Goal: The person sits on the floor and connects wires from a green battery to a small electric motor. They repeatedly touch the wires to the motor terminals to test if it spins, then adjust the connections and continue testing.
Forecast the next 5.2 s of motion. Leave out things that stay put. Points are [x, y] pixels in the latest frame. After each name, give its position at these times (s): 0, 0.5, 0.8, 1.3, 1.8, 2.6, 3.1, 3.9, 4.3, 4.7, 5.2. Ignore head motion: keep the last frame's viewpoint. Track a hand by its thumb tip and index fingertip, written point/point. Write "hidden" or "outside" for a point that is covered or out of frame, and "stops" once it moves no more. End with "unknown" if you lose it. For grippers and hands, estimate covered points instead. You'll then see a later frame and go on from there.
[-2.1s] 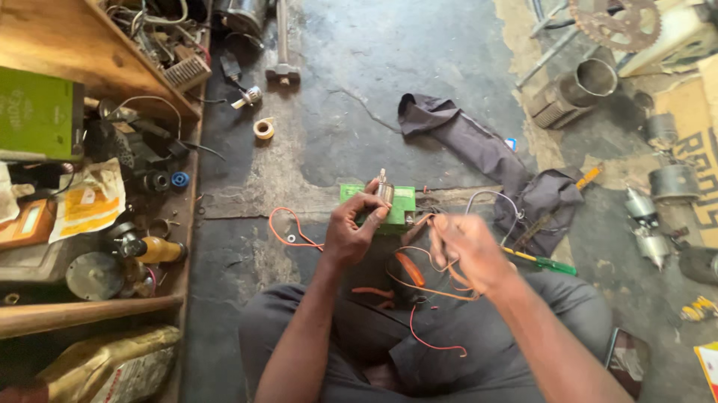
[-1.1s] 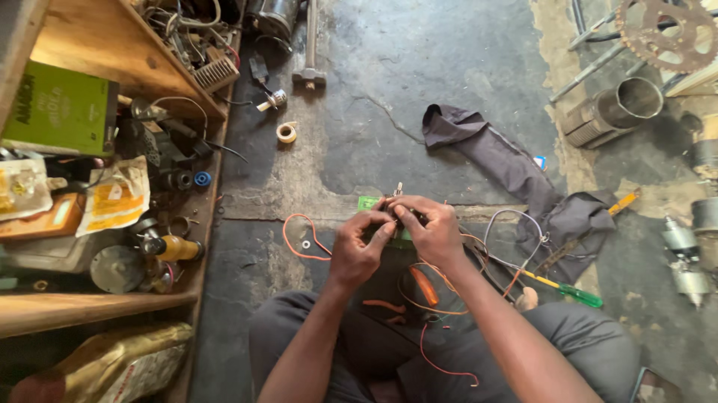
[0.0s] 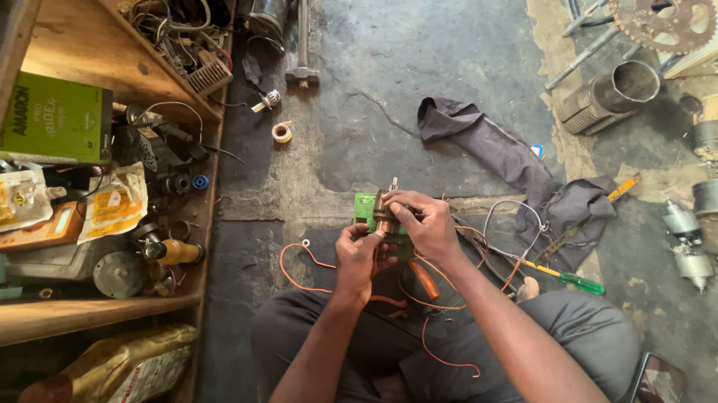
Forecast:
orange wire: [442, 307] [440, 306] [438, 308] [437, 308] [439, 308] [439, 308] [438, 307] [458, 317] stops
right hand: [395, 206]/[390, 200] [393, 208]/[386, 202] [392, 207]/[387, 203] [392, 210]/[388, 206] [391, 209]/[388, 205] [392, 209]/[388, 204] [391, 210]/[388, 206] [406, 230]/[407, 222] [398, 230]/[401, 226] [406, 233]/[411, 230] [430, 211]/[431, 201]

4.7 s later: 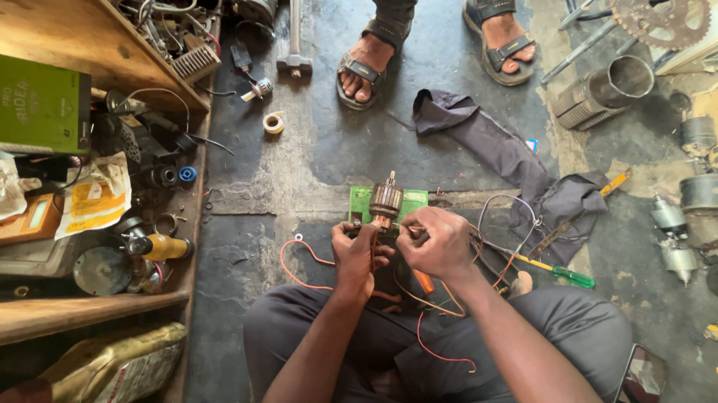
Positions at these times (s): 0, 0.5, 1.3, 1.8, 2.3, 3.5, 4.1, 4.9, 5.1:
orange wire: [455, 313] [456, 314] [472, 307] [425, 303] [513, 292] [480, 280] [481, 273] [474, 277] [474, 276]
right hand: [404, 227]/[409, 224] [429, 205]/[429, 195] [434, 219]/[433, 210] [439, 230]/[435, 195] [441, 216]/[439, 199] [405, 224]/[407, 218] stops

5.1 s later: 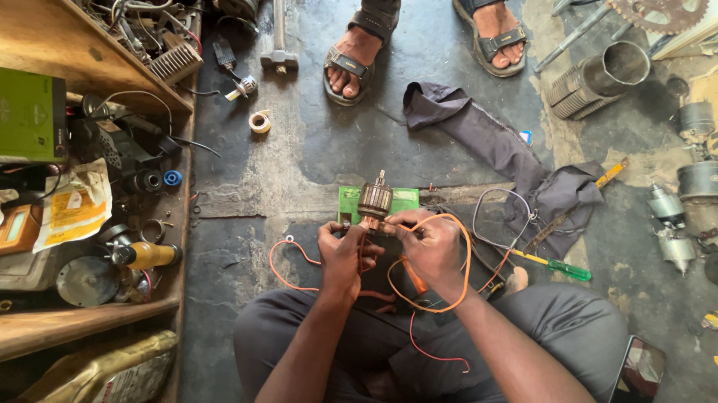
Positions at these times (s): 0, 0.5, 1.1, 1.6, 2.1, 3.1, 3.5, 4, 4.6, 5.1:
orange wire: [467, 278] [468, 278] [467, 280] [467, 280] [473, 276] [461, 289] [455, 291] stops

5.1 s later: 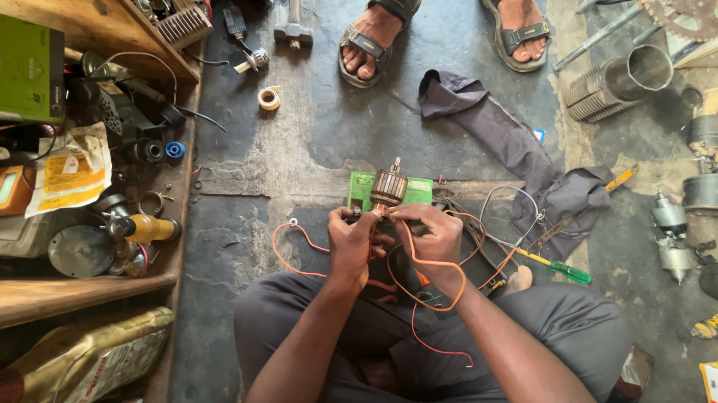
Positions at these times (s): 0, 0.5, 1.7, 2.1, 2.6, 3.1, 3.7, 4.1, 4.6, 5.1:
orange wire: [462, 285] [461, 285] [461, 283] [462, 283] [461, 283] [461, 284] [478, 297] [467, 282] [458, 283] [458, 281]
right hand: [394, 219]/[397, 213] [394, 221]/[396, 214] [394, 219]/[396, 213] [393, 220]/[394, 212] [393, 218]/[395, 210] [393, 222]/[395, 213] [413, 221]/[417, 213] [400, 219]/[403, 213] [391, 221]/[399, 215] [390, 221]/[397, 214]

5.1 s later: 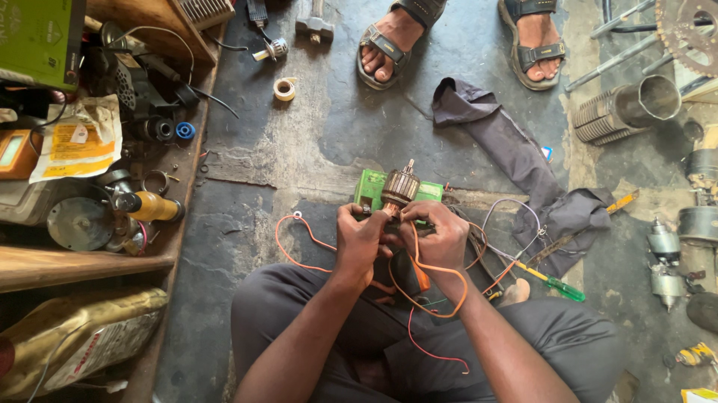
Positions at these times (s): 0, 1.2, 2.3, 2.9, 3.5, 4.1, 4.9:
orange wire: [466, 288] [474, 287] [478, 282] [488, 287] [474, 280] [475, 280] [486, 276]
right hand: [402, 222]/[410, 215] [405, 222]/[409, 215] [414, 218]/[417, 212] [421, 222]/[427, 212] [410, 220]/[418, 217] [407, 223]/[414, 222] [420, 221]/[426, 222]

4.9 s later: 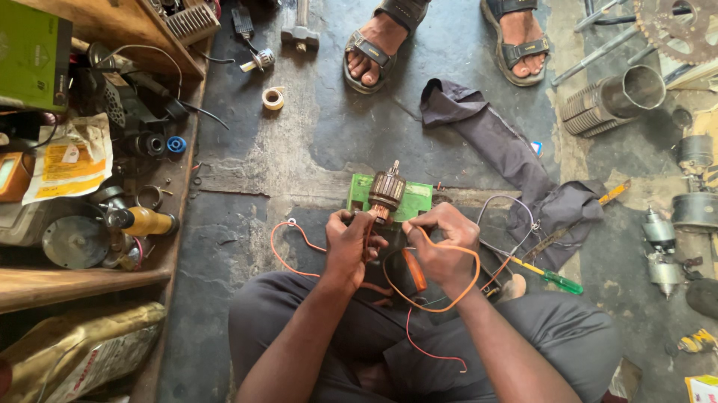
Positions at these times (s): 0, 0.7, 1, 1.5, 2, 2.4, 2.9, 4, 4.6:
orange wire: [476, 273] [497, 273] [475, 279] [471, 281] [474, 279] [475, 279] [472, 280] [482, 277] [496, 271]
right hand: [409, 222]/[415, 222] [436, 211]/[437, 200] [414, 222]/[419, 216] [411, 225]/[414, 219] [412, 229]/[415, 225] [416, 226]/[417, 222] [413, 223]/[416, 220] [421, 226]/[424, 223] [436, 211]/[440, 212]

